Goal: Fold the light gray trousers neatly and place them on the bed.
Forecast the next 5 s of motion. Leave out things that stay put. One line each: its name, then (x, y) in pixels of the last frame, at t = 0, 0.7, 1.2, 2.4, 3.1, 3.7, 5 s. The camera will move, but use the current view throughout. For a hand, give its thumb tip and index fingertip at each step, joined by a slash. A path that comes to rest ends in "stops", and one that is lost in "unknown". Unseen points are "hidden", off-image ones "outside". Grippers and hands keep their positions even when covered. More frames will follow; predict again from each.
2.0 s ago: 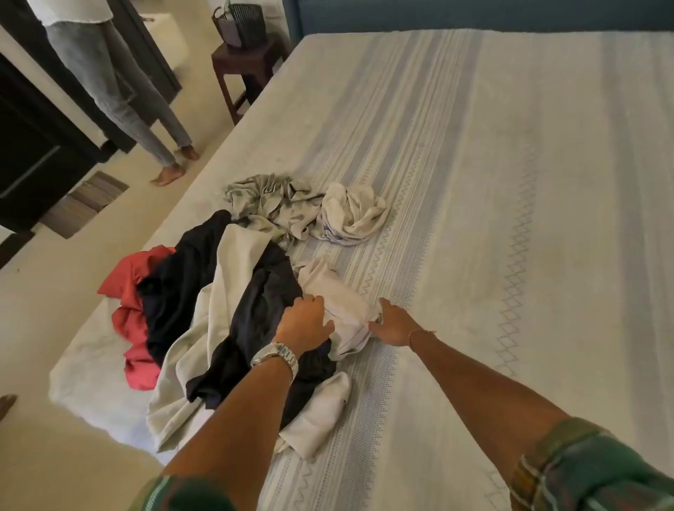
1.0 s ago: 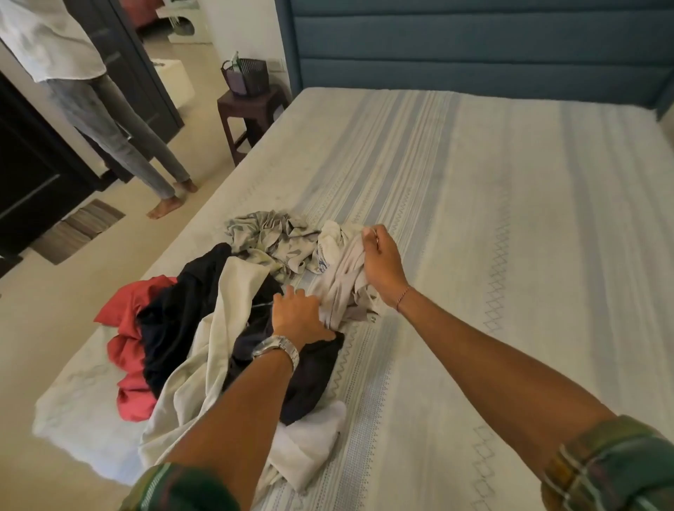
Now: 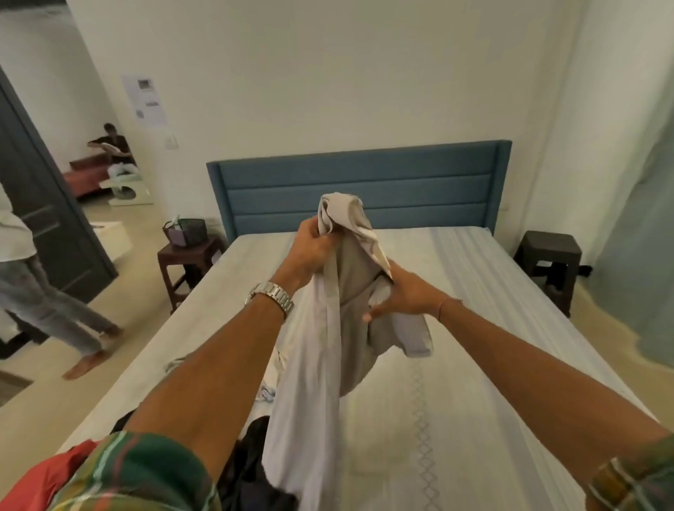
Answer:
light gray trousers: (332, 337) (362, 274) (469, 231) (653, 257) (553, 289) (571, 313) (629, 313)
left hand: (339, 235)/(346, 233) (355, 119)/(362, 125) (378, 67)/(367, 73) (557, 190)/(553, 173) (531, 171)/(529, 188) (543, 194)/(542, 199) (591, 208)/(593, 199)
right hand: (359, 314)/(368, 259) (433, 207)/(436, 207) (513, 96)/(530, 75) (615, 103)/(638, 125) (575, 183)/(567, 183) (572, 207)/(566, 199) (609, 209)/(623, 208)

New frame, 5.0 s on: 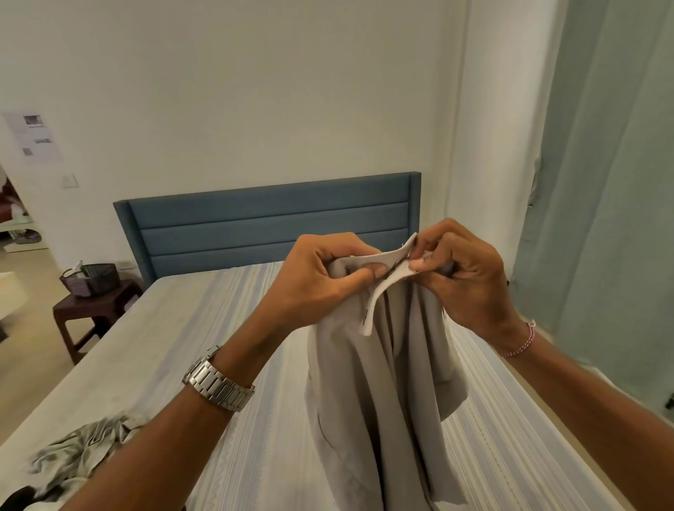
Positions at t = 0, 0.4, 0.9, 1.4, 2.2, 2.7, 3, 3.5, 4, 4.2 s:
light gray trousers: (381, 385) (382, 391) (381, 394) (379, 398) (371, 418) (375, 426) (373, 422) (379, 429) stops
left hand: (380, 264)/(385, 255) (383, 272)/(393, 261) (374, 271)/(388, 264) (398, 305)/(395, 269) (398, 308)/(391, 293) (388, 315)/(389, 299) (386, 298)/(378, 290) (394, 302)/(395, 299) (383, 309)/(385, 321) (382, 316)/(400, 291)
right hand: (403, 262)/(413, 261) (408, 273)/(416, 270) (416, 274)/(419, 266) (417, 270)/(423, 260) (411, 319)/(402, 300) (417, 314)/(407, 303) (419, 309)/(407, 297) (410, 318)/(404, 306) stops

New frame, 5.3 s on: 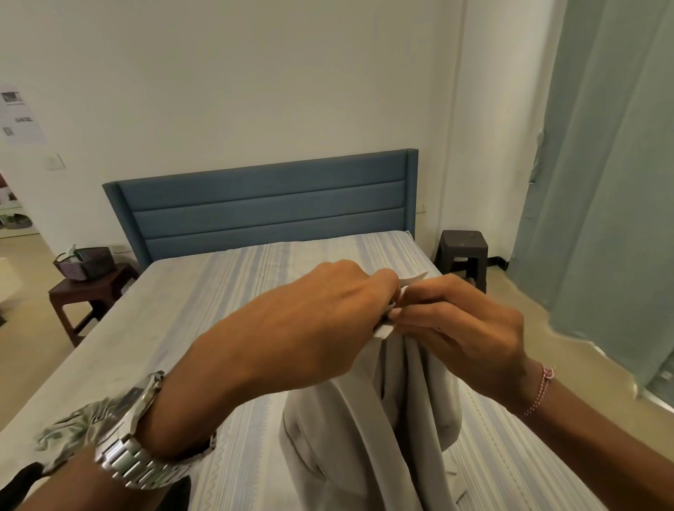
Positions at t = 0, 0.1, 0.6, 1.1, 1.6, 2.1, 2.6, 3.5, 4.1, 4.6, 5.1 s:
light gray trousers: (374, 416) (372, 420) (365, 426) (371, 431) (372, 425) (367, 423) (359, 422) (347, 341) (352, 286) (355, 254) (365, 265)
left hand: (385, 316)/(387, 317) (383, 318)/(394, 311) (376, 328)/(399, 301) (378, 334)/(404, 311) (374, 326)/(386, 298) (336, 326)/(343, 304) (284, 378)/(286, 379) (215, 256)/(218, 251) (199, 142)/(188, 151) (196, 76)/(188, 70) (221, 95)/(210, 100)
right hand: (397, 317)/(396, 300) (398, 316)/(399, 302) (404, 314)/(402, 301) (405, 319)/(401, 303) (400, 320)/(393, 307) (414, 348)/(414, 354) (425, 327)/(460, 316) (452, 219)/(484, 216) (484, 102)/(495, 112) (461, 74)/(524, 72) (444, 115)/(487, 109)

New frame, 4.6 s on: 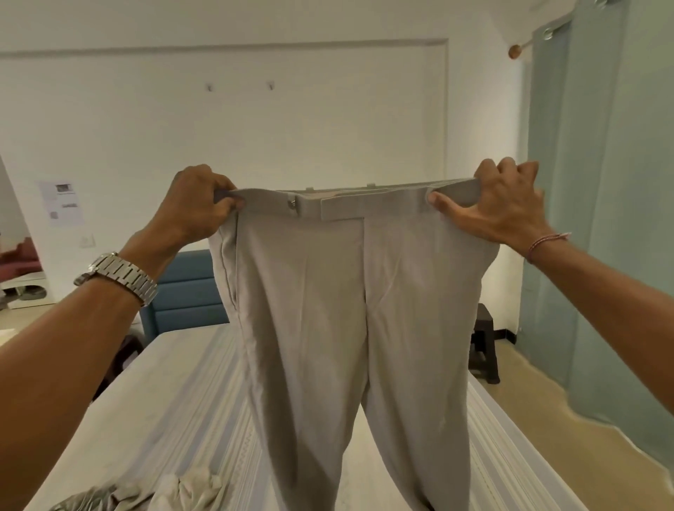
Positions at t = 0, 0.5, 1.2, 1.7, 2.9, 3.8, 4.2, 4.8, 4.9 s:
light gray trousers: (358, 332) (367, 342) (327, 364) (337, 384) (349, 400) (346, 407) (357, 406) (352, 409) (350, 411)
left hand: (238, 197)/(232, 191) (255, 209)/(246, 212) (256, 215)/(249, 218) (320, 264)/(313, 260) (342, 299)/(329, 269) (328, 329)/(321, 291) (299, 320)/(298, 284) (286, 307)/(292, 296) (285, 307)/(290, 296)
right hand: (433, 195)/(482, 191) (425, 219)/(459, 215) (391, 322)/(348, 261) (348, 259)/(350, 256) (371, 265)/(376, 279) (375, 311)/(375, 324) (372, 281)/(364, 292) (369, 289)/(384, 289) (366, 287)/(382, 269)

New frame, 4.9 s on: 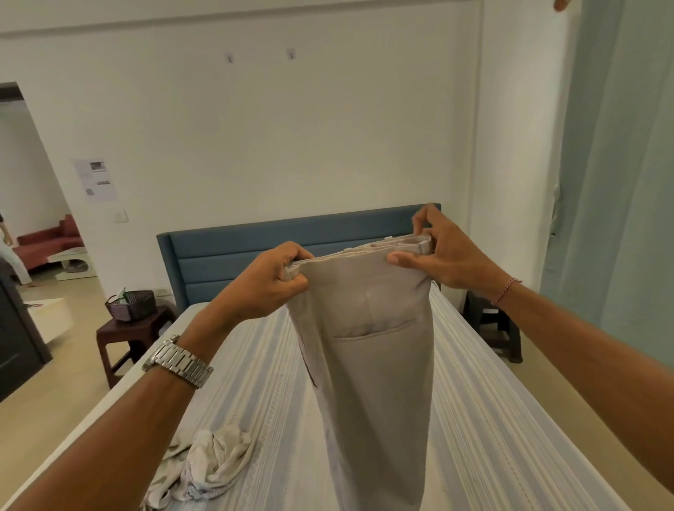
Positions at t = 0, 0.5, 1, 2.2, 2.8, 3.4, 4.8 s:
light gray trousers: (374, 374) (369, 357) (354, 353) (300, 348) (304, 345) (399, 307) outside
left hand: (310, 275)/(316, 264) (373, 258)/(348, 226) (369, 238)/(335, 225) (265, 202)/(223, 196) (239, 199)/(196, 198) (313, 185)/(287, 205) outside
right hand: (392, 255)/(408, 238) (364, 236)/(372, 217) (408, 261)/(382, 287) (391, 317)/(366, 324) (386, 295)/(369, 306) (525, 239)/(505, 237) outside

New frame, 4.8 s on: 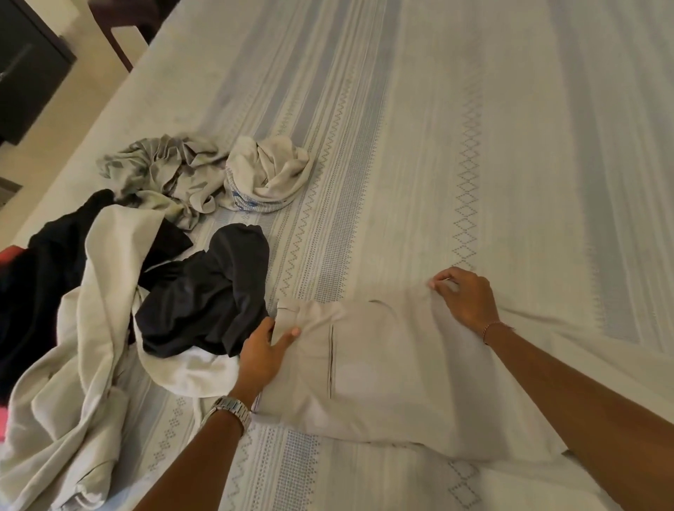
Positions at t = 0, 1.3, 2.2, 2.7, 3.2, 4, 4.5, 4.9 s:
light gray trousers: (416, 374) (492, 400) (661, 455) outside outside outside (661, 404) (644, 397)
left hand: (298, 327)/(284, 332) (456, 380)/(430, 325) outside outside outside outside outside outside
right hand: (432, 283)/(435, 286) (516, 370)/(514, 340) outside outside outside outside outside outside

